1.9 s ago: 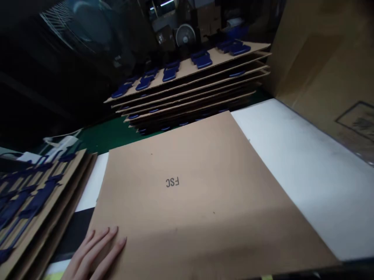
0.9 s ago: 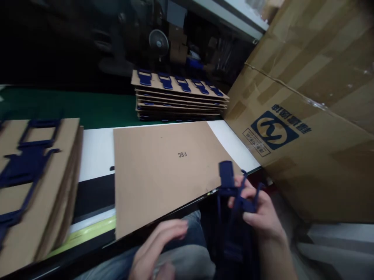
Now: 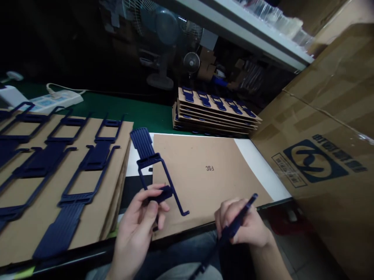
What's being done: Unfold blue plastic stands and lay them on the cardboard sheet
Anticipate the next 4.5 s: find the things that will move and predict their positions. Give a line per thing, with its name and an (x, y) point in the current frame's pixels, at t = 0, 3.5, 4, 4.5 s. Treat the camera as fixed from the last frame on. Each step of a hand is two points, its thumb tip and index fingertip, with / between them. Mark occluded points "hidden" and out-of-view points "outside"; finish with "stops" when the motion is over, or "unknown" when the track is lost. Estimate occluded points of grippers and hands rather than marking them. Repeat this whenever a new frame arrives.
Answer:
blue plastic stand: (225, 237) (163, 147) stops
blue plastic stand: (153, 171) hidden hidden (199, 222)
right hand: (230, 242)/(226, 223) (205, 193)/(201, 177) (217, 187)/(212, 174) (220, 206)/(216, 206)

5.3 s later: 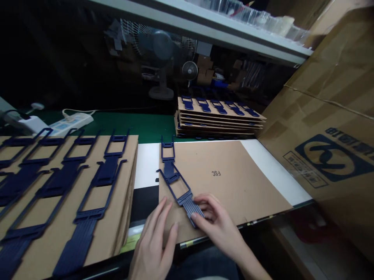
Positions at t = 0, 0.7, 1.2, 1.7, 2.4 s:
blue plastic stand: (182, 194) (175, 199) (173, 198) stops
left hand: (173, 225)/(172, 203) (174, 226)/(176, 205) (172, 226)/(177, 206) (167, 227)/(176, 207) (170, 229)/(178, 212)
right hand: (194, 217)/(193, 208) (186, 239)/(180, 223) (178, 241)/(173, 223) stops

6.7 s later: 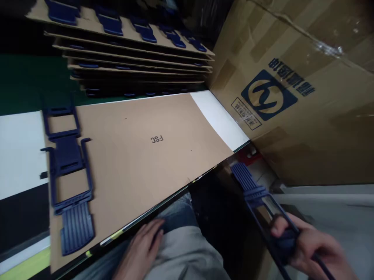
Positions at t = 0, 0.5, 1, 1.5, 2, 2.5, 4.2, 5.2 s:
blue plastic stand: (264, 208) (138, 204) outside (195, 214) (145, 168) (82, 131) stops
blue plastic stand: (262, 216) (146, 210) (173, 222) (193, 231) (179, 255) (163, 234) hidden (121, 194)
right hand: (290, 259)/(297, 262) (144, 266)/outside outside (210, 188)/(206, 186) (152, 129)/(164, 142) (123, 132)/(126, 123) (171, 199)/(149, 200) (104, 179)/(96, 173)

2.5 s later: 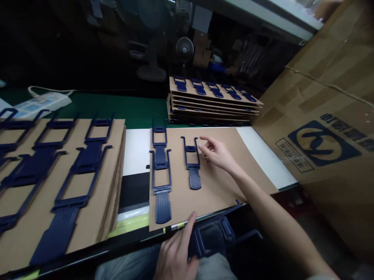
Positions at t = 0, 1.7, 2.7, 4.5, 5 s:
blue plastic stand: (213, 237) hidden (190, 189) (185, 180) (186, 179)
right hand: (198, 147)/(197, 141) (237, 202)/(233, 193) (183, 175)/(177, 170) (181, 166)/(176, 160) (181, 166)/(176, 161)

